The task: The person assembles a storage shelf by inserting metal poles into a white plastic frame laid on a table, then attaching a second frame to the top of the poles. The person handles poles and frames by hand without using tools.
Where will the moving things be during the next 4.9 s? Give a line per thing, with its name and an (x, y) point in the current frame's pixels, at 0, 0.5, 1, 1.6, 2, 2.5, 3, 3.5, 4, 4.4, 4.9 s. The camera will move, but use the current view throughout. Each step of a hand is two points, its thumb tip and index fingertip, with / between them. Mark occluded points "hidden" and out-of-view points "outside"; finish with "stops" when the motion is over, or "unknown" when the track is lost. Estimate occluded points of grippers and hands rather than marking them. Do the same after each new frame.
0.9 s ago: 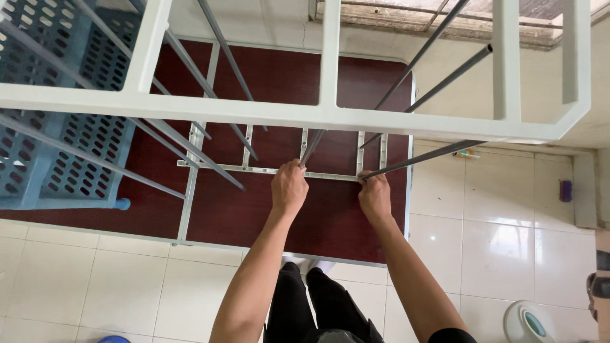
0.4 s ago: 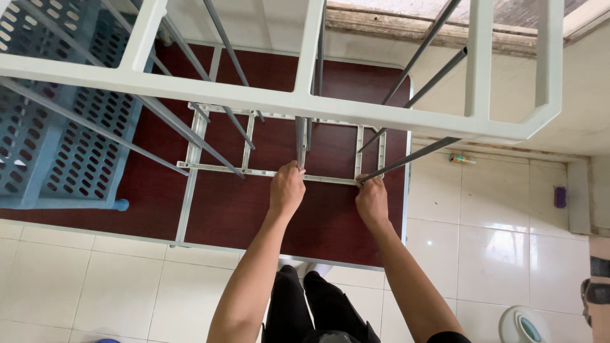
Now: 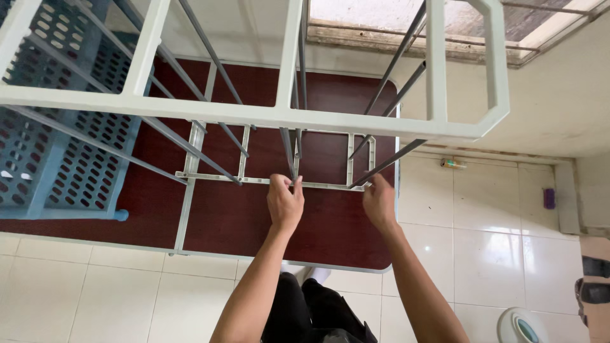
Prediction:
white plastic ladder-shaped frame: (290, 48) (290, 48) (281, 43) (286, 47) (287, 54) (283, 59) (293, 67) (290, 72) (291, 75) (273, 98) (273, 98)
gray metal pole: (288, 152) (279, 144) stops
gray metal pole: (393, 106) (393, 106) (385, 84) (386, 85) (382, 84) (378, 76) hidden hidden hidden (385, 93) (385, 93)
left hand: (302, 177)/(290, 181) (375, 111)/(364, 98) (410, 71)/(409, 58) (409, 73)/(418, 57) (407, 74)/(416, 63) (403, 72)/(414, 62) (411, 80)/(415, 72) (405, 83)/(412, 78) (405, 95)/(408, 88) (372, 118)/(378, 106) (335, 151)/(335, 138)
right hand: (369, 187)/(367, 176) (520, 75)/(510, 70) (432, 33)/(428, 19) (405, 65)/(422, 27) (401, 69)/(418, 39) (401, 65)/(410, 38) (423, 7)/(437, 15) (429, 32)/(431, 10) (427, 29)/(431, 11) (518, 95)/(523, 86) (360, 136)/(368, 125)

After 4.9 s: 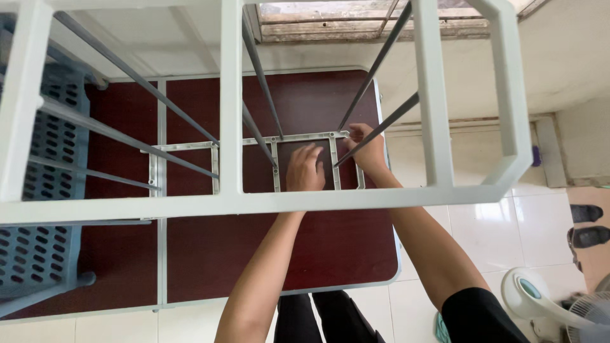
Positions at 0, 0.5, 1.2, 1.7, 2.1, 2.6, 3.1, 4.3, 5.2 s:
gray metal pole: (376, 65) (376, 65) (376, 65) (376, 65) (385, 68) (389, 67) (394, 66) (387, 68) (374, 80)
left hand: (322, 164)/(320, 149) (326, 166)/(317, 140) (325, 168)/(315, 140) (327, 167)/(317, 140) (327, 168)/(317, 140) (327, 169)/(318, 141) (327, 168)/(318, 140) (325, 170)/(316, 143) (273, 223)/(271, 219)
right hand: (347, 141)/(353, 127) (337, 140)/(345, 133) (334, 136)/(340, 132) (335, 135)/(336, 132) (337, 136)/(337, 133) (341, 135)/(337, 130) (343, 134)/(339, 130) (344, 142)/(340, 130) (320, 221)/(325, 217)

